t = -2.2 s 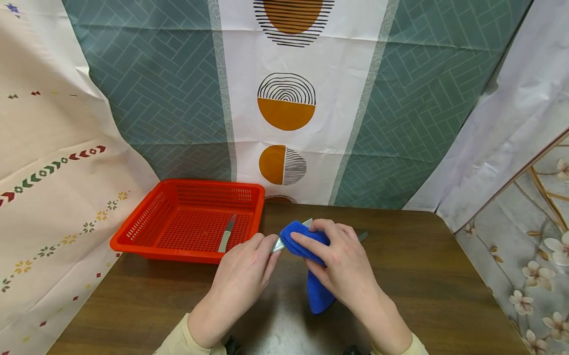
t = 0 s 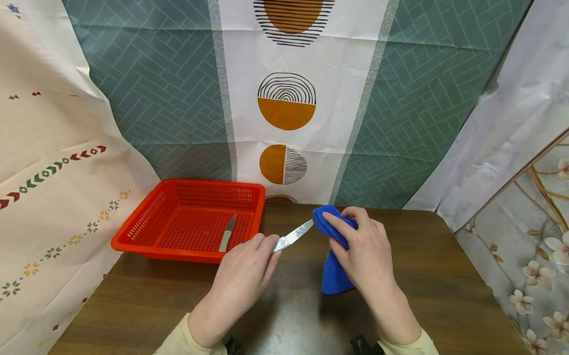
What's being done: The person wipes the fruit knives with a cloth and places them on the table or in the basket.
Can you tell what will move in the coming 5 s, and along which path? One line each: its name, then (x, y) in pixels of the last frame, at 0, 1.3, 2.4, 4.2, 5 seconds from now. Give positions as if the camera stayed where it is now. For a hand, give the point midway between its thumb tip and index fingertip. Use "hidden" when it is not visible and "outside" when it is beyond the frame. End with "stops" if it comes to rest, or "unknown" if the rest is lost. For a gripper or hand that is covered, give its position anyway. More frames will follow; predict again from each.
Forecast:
blue cloth: (334, 250) (338, 261) (331, 266) (338, 273) (354, 275)
fruit knife with light blue handle: (286, 241) (234, 225) (204, 213) (205, 231) (204, 234)
left hand: (274, 251) (217, 242) (189, 226) (197, 245) (205, 216)
right hand: (325, 228) (329, 233) (321, 239) (326, 247) (344, 249)

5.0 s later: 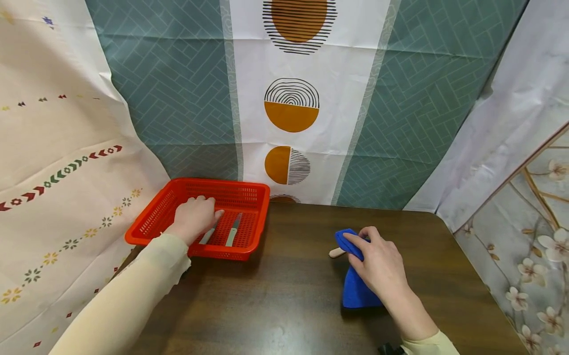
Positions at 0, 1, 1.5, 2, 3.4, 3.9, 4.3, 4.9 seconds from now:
blue cloth: (355, 269) (384, 275) (390, 275) (395, 274) stops
fruit knife with cream handle: (340, 250) (340, 250) (340, 250) (340, 250) (374, 237) (375, 237) (375, 236) (369, 236)
left hand: (213, 213) (275, 208) (311, 223) (326, 235) (344, 249) (345, 248) (342, 245) (336, 242)
right hand: (345, 245) (378, 247) (386, 246) (391, 245) stops

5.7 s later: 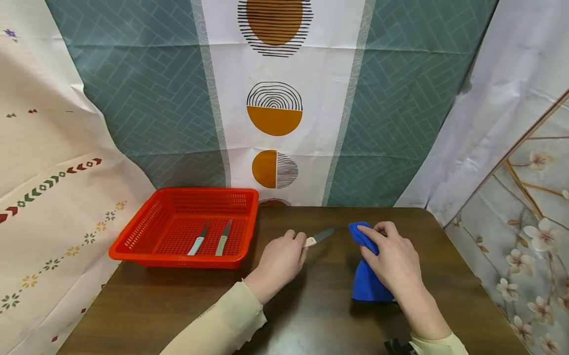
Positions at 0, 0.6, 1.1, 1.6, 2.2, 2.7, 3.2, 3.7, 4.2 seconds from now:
blue cloth: (365, 263) (348, 258) (333, 259) (317, 255) (308, 256) (310, 254) (317, 253) (324, 253) (329, 251)
fruit knife with cream handle: (311, 241) (293, 245) (286, 244) (284, 239) (280, 241) (282, 240) stops
left hand: (301, 247) (284, 254) (278, 253) (276, 249) stops
right hand: (359, 236) (341, 232) (323, 234) (305, 235) (295, 243) (298, 241) (306, 236) (313, 232) (320, 228)

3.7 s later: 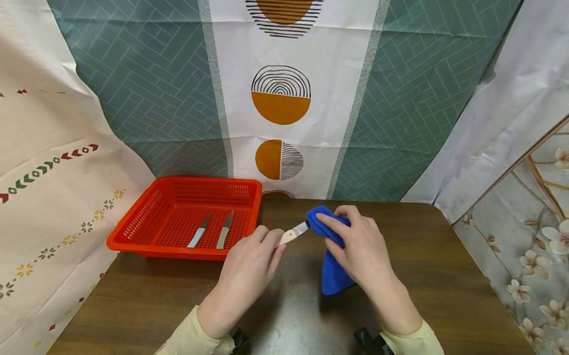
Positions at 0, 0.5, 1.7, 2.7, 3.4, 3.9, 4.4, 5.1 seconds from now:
blue cloth: (331, 250) (336, 249) (314, 253) (323, 250) (330, 249) (338, 247) (322, 250) (315, 251)
right hand: (320, 228) (327, 224) (299, 244) (309, 234) (320, 226) (332, 221) (309, 235) (301, 242)

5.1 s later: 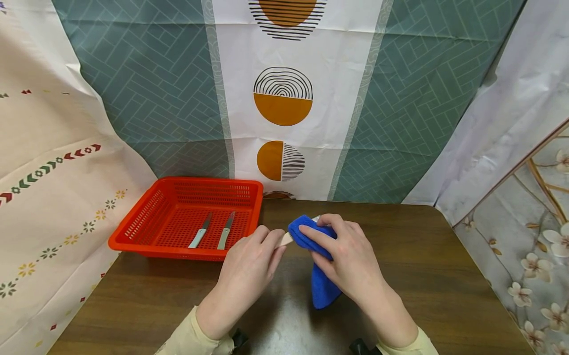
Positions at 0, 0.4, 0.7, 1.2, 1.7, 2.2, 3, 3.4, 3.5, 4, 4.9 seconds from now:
blue cloth: (317, 252) (321, 251) (325, 250) (333, 250) (339, 249) (339, 246) (339, 246) (339, 246) (339, 246) (333, 248) (314, 253)
left hand: (282, 243) (281, 244) (281, 244) (282, 243) (281, 245) (279, 244) (273, 240) (272, 238) (273, 238) (275, 240) (281, 244)
right hand: (303, 243) (307, 239) (312, 235) (323, 227) (333, 223) (334, 222) (332, 221) (332, 221) (332, 222) (324, 226) (299, 244)

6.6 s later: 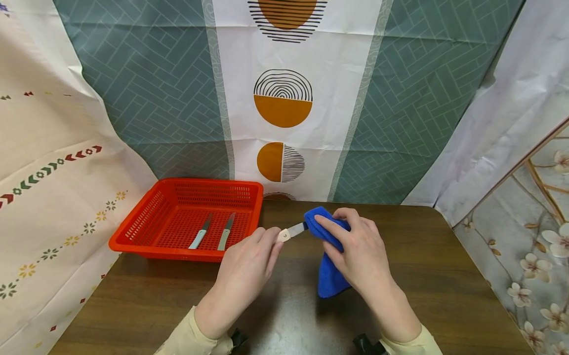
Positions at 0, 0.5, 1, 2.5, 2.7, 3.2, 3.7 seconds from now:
blue cloth: (328, 250) (338, 249) (329, 250) (314, 254) (318, 253) (326, 250) (334, 250)
right hand: (318, 231) (329, 225) (319, 230) (301, 244) (304, 240) (315, 233) (326, 227)

